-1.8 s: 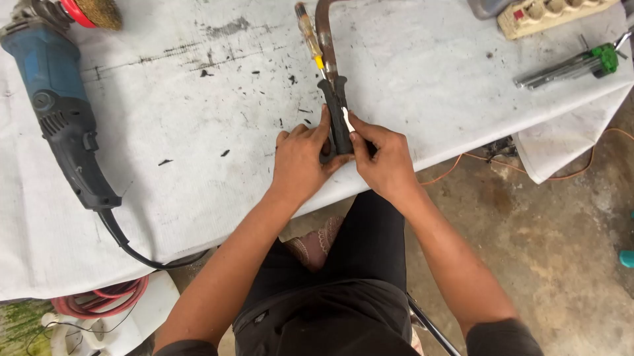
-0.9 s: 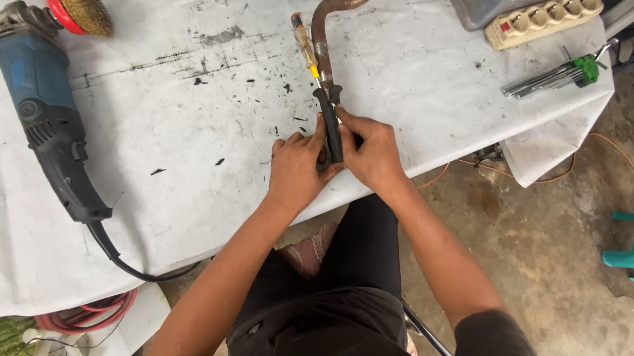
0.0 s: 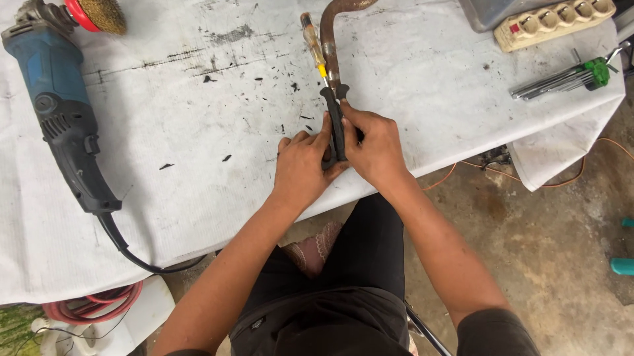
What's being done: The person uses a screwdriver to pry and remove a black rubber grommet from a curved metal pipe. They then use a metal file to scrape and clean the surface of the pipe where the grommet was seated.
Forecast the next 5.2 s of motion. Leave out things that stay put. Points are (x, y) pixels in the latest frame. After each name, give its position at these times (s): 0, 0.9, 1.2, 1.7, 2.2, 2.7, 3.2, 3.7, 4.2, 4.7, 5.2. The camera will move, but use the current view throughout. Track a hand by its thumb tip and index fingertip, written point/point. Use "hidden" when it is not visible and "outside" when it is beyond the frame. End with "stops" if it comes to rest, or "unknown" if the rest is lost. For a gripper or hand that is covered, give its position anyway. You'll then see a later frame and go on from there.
rusty curved metal pipe with black rubber grip: (332, 65) (335, 51) (333, 56) (333, 59) (338, 49) (325, 54) (325, 56) (326, 57) (328, 55) stops
thin flat metal blade: (343, 121) (344, 132) (344, 132) (344, 132) (341, 119) (346, 123) (339, 110) (353, 143) (383, 102) (428, 144) (439, 158)
left hand: (346, 167)/(329, 118) (328, 86)/(331, 62) (340, 95)/(318, 119) (329, 99)/(331, 121) (343, 90)/(345, 84) (328, 101)/(330, 89) (326, 100)/(327, 91) (326, 101)/(327, 93) (332, 129)/(337, 101) (390, 171)/(387, 136) (390, 182)/(387, 154)
right hand: (346, 120)/(338, 103) (412, 124)/(396, 115) (412, 127)/(395, 118) (402, 121)/(387, 125) (348, 123)/(348, 116) (346, 128)/(339, 118) (345, 119)/(336, 117) (357, 146)/(351, 141) (389, 99)/(381, 107) (440, 137)/(432, 144) (448, 153)/(440, 163)

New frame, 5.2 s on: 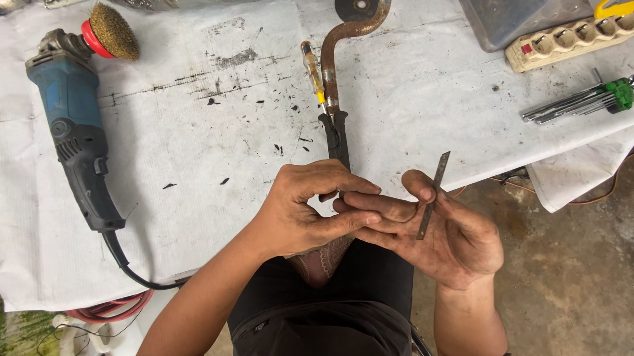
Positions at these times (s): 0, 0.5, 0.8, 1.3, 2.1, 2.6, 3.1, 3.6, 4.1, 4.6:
thin flat metal blade: (433, 195) (441, 202) (450, 209) (461, 200) (451, 213) (431, 166) (391, 121) (349, 136) (349, 143) (342, 134)
left hand: (376, 222)/(374, 193) (388, 248)/(380, 196) (385, 216)/(388, 201) (386, 218)/(395, 196) (380, 209)/(378, 203) (366, 150)/(360, 174) (332, 107)/(329, 90) (335, 150)/(341, 130) (332, 152)/(333, 112) (331, 123)/(323, 119)
right hand: (437, 196)/(429, 205) (448, 208)/(436, 217) (457, 218)/(443, 222) (465, 204)/(452, 208) (457, 220)/(440, 225) (438, 172)/(424, 175) (395, 129)/(391, 131) (355, 145)/(352, 142) (354, 151)/(347, 139) (347, 144)/(340, 132)

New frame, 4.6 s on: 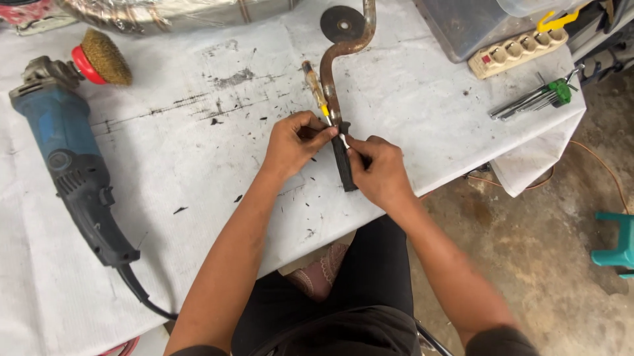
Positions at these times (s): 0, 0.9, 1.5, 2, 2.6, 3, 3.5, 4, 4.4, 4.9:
rusty curved metal pipe with black rubber grip: (331, 96) (342, 81) (342, 83) (351, 79) (305, 21) outside outside outside outside outside
screwdriver with clear and yellow handle: (317, 94) (317, 94) (317, 94) (331, 90) (282, 51) (226, 4) outside outside outside outside
thin flat metal blade: (346, 143) (347, 141) (352, 145) (361, 141) (322, 104) (281, 63) (236, 54) (230, 69) (227, 66) (227, 71)
left hand: (336, 134)/(326, 131) (339, 126)/(325, 131) (340, 123)/(329, 132) (359, 99)/(353, 101) (301, 61)/(303, 72) (253, 12)/(258, 27) outside/(217, 16) outside/(217, 23) (213, 5)/(223, 26) (213, 4)/(223, 22)
right hand: (353, 152)/(345, 142) (352, 149)/(346, 141) (357, 152)/(349, 144) (366, 147)/(358, 143) (333, 113)/(323, 114) (281, 67)/(275, 67) (245, 61)/(239, 62) (239, 77)/(231, 81) (235, 73)/(231, 71) (235, 81)/(231, 79)

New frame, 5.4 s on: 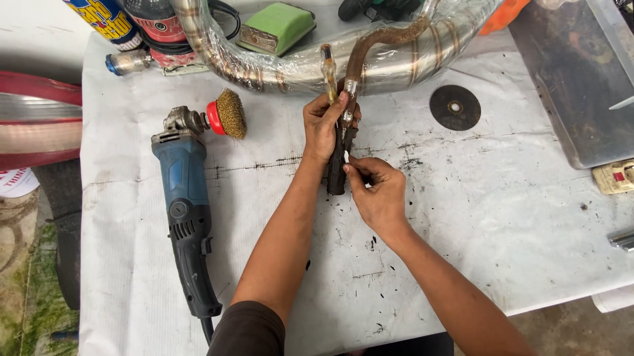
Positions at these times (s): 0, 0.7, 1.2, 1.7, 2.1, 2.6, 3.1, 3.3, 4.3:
thin flat metal blade: (347, 159) (348, 162) (348, 158) (347, 156) (358, 172) (358, 172) (358, 172) (352, 161) (348, 159)
right hand: (347, 164)/(346, 163) (349, 168)/(347, 163) (349, 165)/(347, 158) (349, 160)/(344, 156) (422, 153)/(396, 120) (409, 166)/(402, 126) (378, 166)/(383, 140) (355, 170)/(359, 152) (350, 165)/(351, 170)

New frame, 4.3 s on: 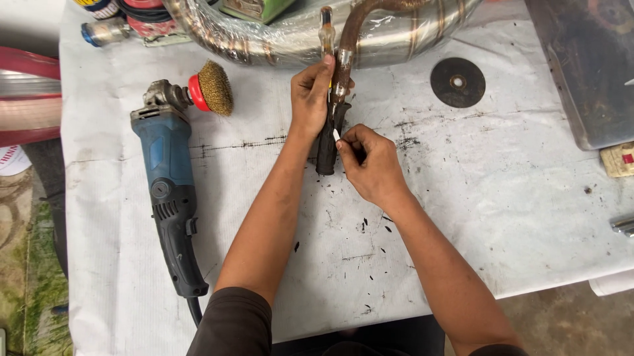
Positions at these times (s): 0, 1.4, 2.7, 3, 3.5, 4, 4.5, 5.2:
rusty curved metal pipe with black rubber grip: (346, 49) (338, 81) (344, 63) (342, 66) (342, 68) (344, 68) (338, 92) (347, 64)
screwdriver with clear and yellow handle: (327, 49) (335, 78) (383, 128) (363, 134) (339, 133) (347, 121) (363, 123) (384, 126)
thin flat metal blade: (338, 137) (375, 164) stops
left hand: (330, 59)/(349, 80) (348, 134)/(320, 97) (353, 133)/(323, 97) (346, 131)/(321, 97) (343, 137)/(318, 100) (348, 133)/(317, 97) (348, 133)/(320, 98) (350, 135)/(324, 99)
right hand: (341, 144)/(341, 148) outside/(328, 30) (382, 124)/(390, 124) (366, 139)/(355, 131) (346, 165)/(344, 134) (360, 123)/(347, 131) (336, 107)/(363, 72) (374, 135)/(363, 124)

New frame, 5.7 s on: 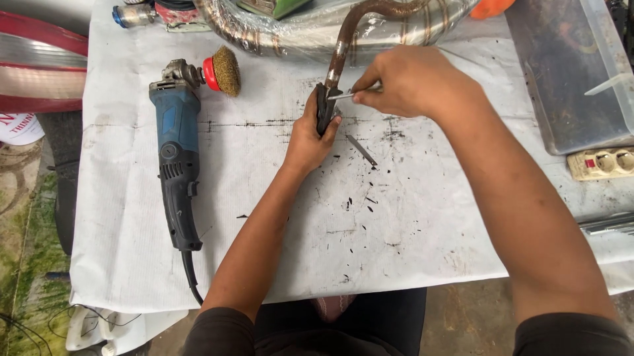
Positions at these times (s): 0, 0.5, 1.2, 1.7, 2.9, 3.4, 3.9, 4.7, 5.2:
rusty curved metal pipe with black rubber grip: (339, 55) (339, 57) (339, 59) (338, 60) (338, 59) (331, 75) (338, 62) stops
screwdriver with clear and yellow handle: (365, 92) (360, 103) (362, 113) (345, 108) (340, 96) (334, 96) (338, 101) stops
right hand: (355, 97)/(358, 97) (349, 109)/(350, 108) (354, 117)/(351, 117) (348, 107)/(349, 112) (344, 101)/(346, 100) (338, 94)/(348, 98) (339, 101)/(354, 108) stops

